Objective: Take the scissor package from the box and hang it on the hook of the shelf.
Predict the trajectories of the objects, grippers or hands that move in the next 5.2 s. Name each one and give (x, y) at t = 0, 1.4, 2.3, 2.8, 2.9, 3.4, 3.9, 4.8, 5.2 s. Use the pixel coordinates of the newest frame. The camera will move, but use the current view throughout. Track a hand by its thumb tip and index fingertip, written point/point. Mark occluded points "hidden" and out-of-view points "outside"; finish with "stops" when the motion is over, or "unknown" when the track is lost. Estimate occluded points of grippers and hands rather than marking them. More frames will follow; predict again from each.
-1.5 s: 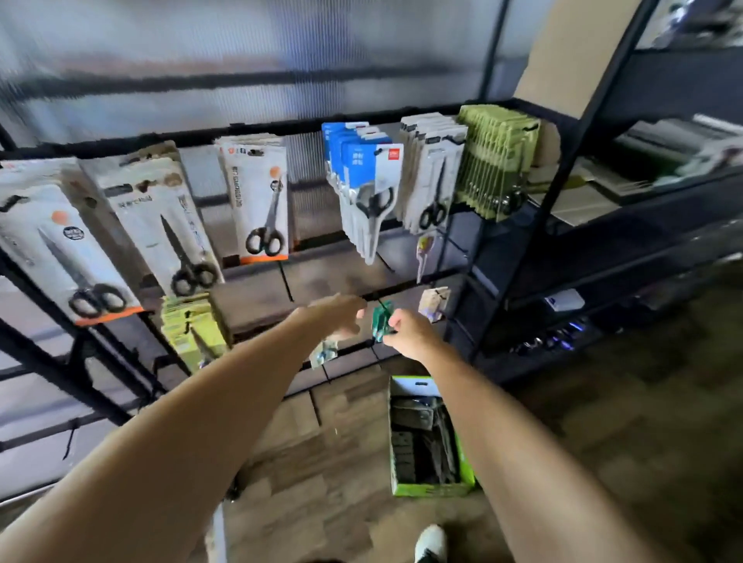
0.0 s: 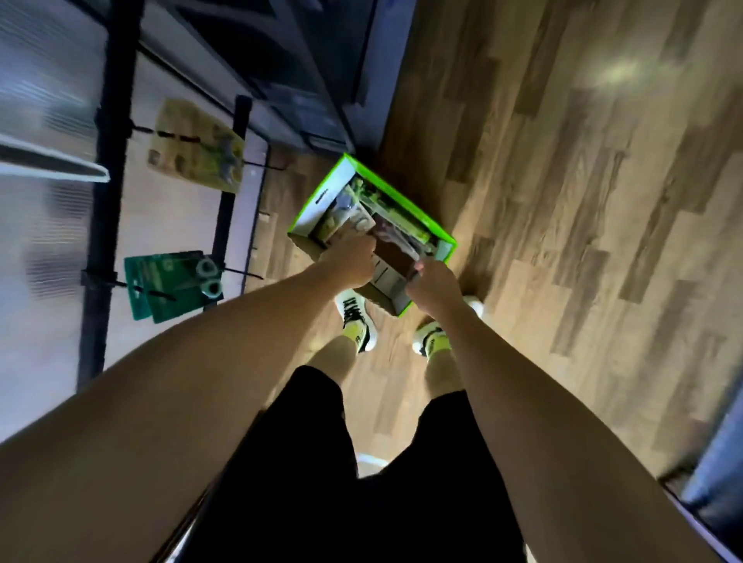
black scissors on white and orange card: (387, 276) (385, 277) (382, 264) (361, 284) (355, 291) (287, 358) (199, 553) outside outside
pink scissors in blue-topped package: hidden (389, 236) (384, 236) (375, 222) (367, 216) (240, 284) outside outside hidden
left hand: (368, 262)/(367, 251) (370, 260)/(377, 252) (362, 264)/(365, 261) (355, 249)/(352, 251) (345, 254)/(346, 256) (260, 392)/(276, 388) outside outside unknown
right hand: (416, 280)/(417, 266) (405, 254)/(409, 235) (399, 264)/(403, 264) (409, 259)/(407, 252) (400, 253)/(406, 252) (342, 317)/(346, 299) outside outside unknown

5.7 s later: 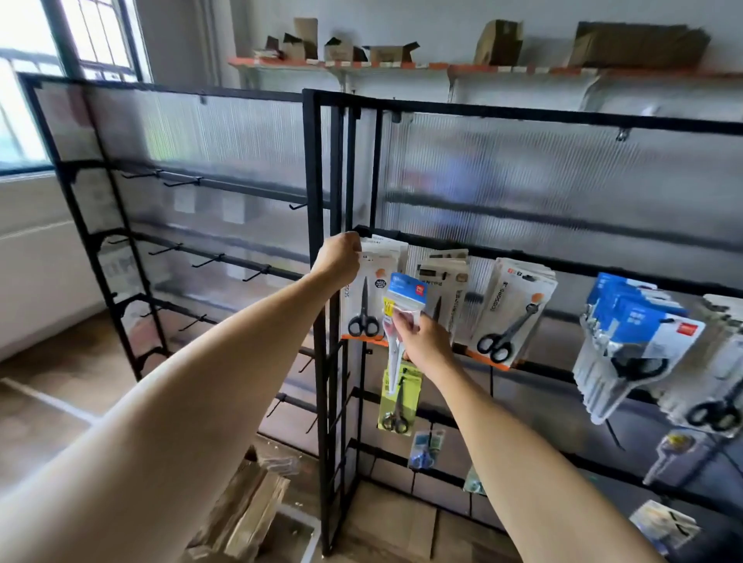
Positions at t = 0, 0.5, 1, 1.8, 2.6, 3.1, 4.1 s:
black scissors on white and orange card: (366, 300) (351, 309) (374, 296) (371, 315) (371, 315) hidden hidden
pink scissors in blue-topped package: (402, 319) (400, 318) (394, 349) (555, 501) outside outside (714, 476)
left hand: (349, 249)/(360, 253) (350, 255)/(362, 258) (350, 269)/(353, 265) (516, 413)/(522, 411) (714, 473)/(710, 469) (709, 469)/(709, 463) (698, 521)/(690, 515)
right hand: (393, 308)/(397, 330) (394, 312)/(398, 332) (397, 331)/(397, 342) (579, 462)/(573, 454) outside outside (696, 530)/(695, 549)

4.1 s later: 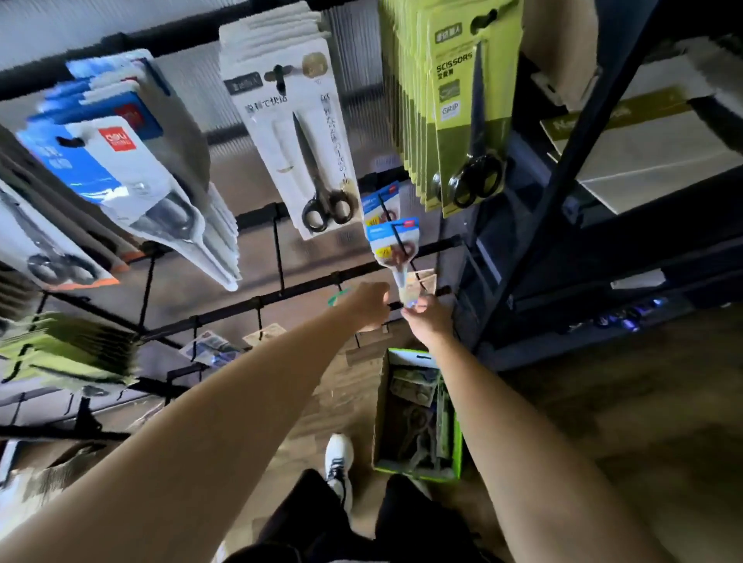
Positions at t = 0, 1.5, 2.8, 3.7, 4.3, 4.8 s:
pink scissors in blue-topped package: hidden (431, 434) (416, 426) (421, 431) (432, 418) (432, 359)
pink scissors in blue-topped package: hidden hidden (393, 436) (401, 430) (410, 416) (409, 372)
left hand: (385, 304)/(386, 297) (405, 427)/(411, 424) (400, 426)/(405, 406) (403, 427)/(402, 421) (406, 429)/(407, 411) (408, 370)/(407, 362)
right hand: (396, 306)/(409, 313) (415, 451)/(423, 449) (409, 433)/(415, 444) (414, 436)/(419, 439) (437, 415)/(436, 420) (438, 362)/(436, 357)

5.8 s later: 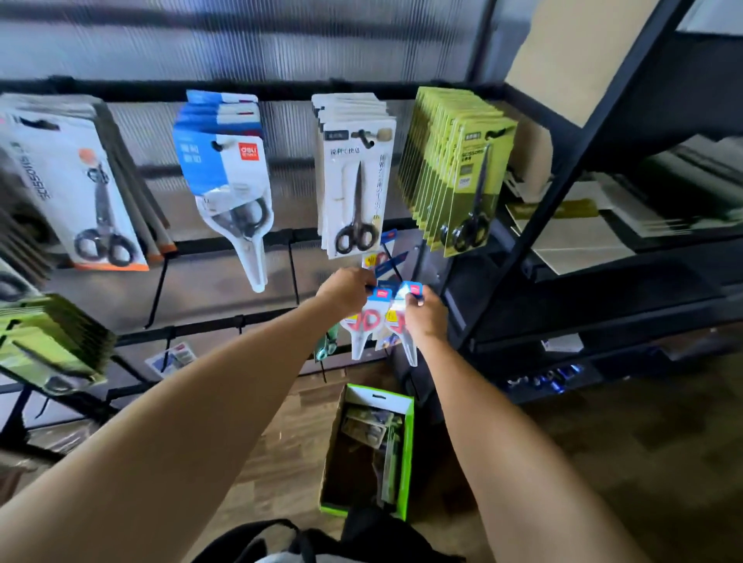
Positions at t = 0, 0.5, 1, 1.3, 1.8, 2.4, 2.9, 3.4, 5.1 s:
pink scissors in blue-topped package: (405, 316) (408, 303) (410, 274) (410, 274) (410, 274) hidden hidden hidden hidden
pink scissors in blue-topped package: (367, 318) (375, 324) (388, 313) (405, 320) (406, 312) (400, 301) (395, 286) stops
left hand: (366, 288)/(372, 286) (371, 293)/(372, 292) (379, 287)/(386, 288) (373, 287)/(387, 287) (374, 289)/(382, 286) (370, 284)/(379, 279) (377, 342)/(376, 340) (378, 404)/(383, 403) (360, 450)/(364, 450)
right hand: (413, 295)/(414, 292) (412, 282)/(414, 281) (398, 309)/(396, 302) (413, 297)/(408, 291) (419, 285)/(416, 283) (409, 279)/(411, 280) (394, 351)/(405, 359) (386, 442)/(397, 443) (371, 483)/(367, 481)

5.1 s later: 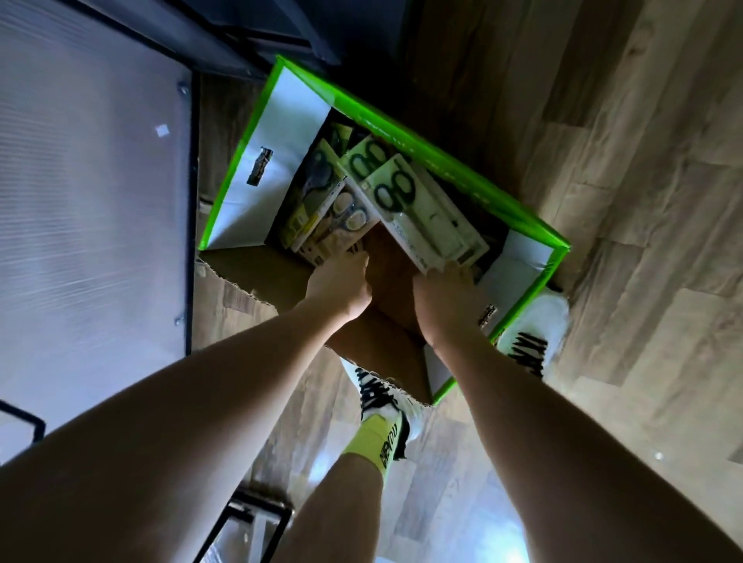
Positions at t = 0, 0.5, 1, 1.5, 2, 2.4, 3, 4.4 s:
black scissors on white card: (371, 163) (371, 163) (371, 163) (375, 187) (372, 209) (433, 313) hidden hidden
black scissors on white card: (418, 217) (418, 217) (387, 241) (386, 261) (383, 291) (412, 330) outside hidden

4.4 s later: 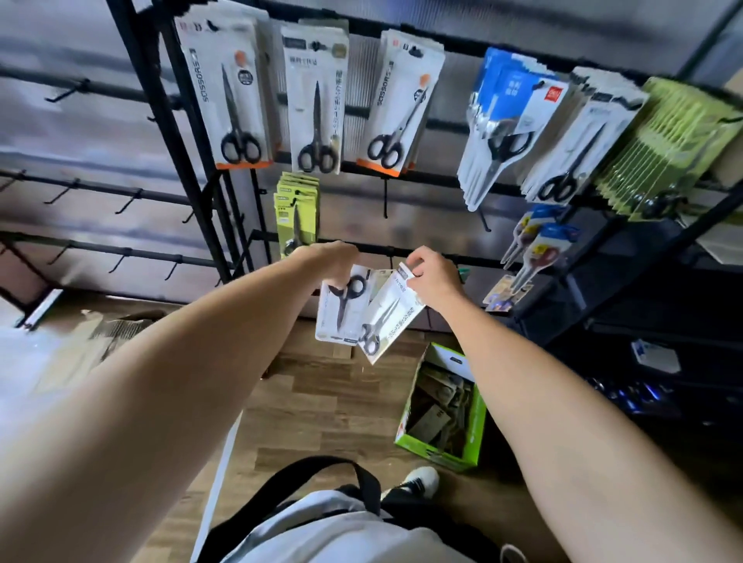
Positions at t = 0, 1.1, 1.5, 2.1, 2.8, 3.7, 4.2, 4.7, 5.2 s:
black scissors on white card: (389, 313) (386, 297) (386, 304) (355, 237) (298, 84) (311, 65) (310, 54) (283, 27) (283, 27)
black scissors on white card: (342, 305) (345, 293) (342, 293) (316, 245) (249, 111) (266, 114) (272, 112) (292, 131) (318, 133)
left hand: (337, 285)/(349, 264) (338, 264)/(354, 237) (335, 268)/(353, 242) (305, 217)/(330, 188) (231, 56)/(250, 26) (257, 64)/(272, 27) (258, 69)/(274, 40) (231, 74)/(225, 37) (265, 82)/(275, 77)
right hand: (417, 282)/(406, 269) (404, 260)/(403, 249) (406, 257)/(400, 254) (369, 193)/(361, 193) (330, 39)/(317, 39) (336, 26)/(335, 37) (338, 73)/(328, 66) (337, 159)/(341, 151) (338, 63)/(332, 62)

